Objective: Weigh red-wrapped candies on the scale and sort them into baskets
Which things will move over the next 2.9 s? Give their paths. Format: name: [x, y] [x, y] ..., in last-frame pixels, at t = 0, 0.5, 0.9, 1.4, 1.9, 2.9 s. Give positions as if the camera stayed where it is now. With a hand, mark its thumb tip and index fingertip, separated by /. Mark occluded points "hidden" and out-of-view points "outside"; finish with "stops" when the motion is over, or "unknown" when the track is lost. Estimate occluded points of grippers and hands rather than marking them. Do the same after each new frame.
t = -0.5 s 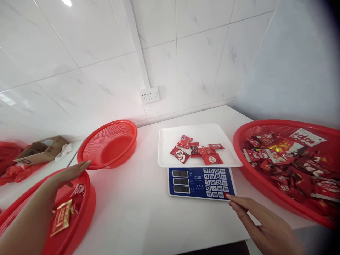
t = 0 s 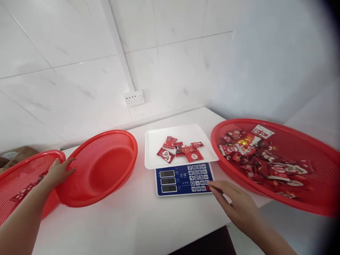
red-and-white and dark wrapped candies: [167, 154] [168, 155] [164, 146] [174, 153] [122, 148] [123, 165]
bunch of red-wrapped candies: [193, 152] [191, 150] [190, 145] [191, 144] [193, 145] [184, 149]
left hand: [77, 162]/[80, 158] [170, 157]/[172, 141] [165, 149]/[167, 139] [179, 152]/[178, 148] [130, 146]/[126, 146] [187, 148]/[189, 146]
right hand: [213, 188]/[207, 183] [191, 154]/[188, 140] [197, 147]/[191, 139] [194, 140]/[189, 136] [196, 142]/[193, 138] [185, 145]/[183, 141]

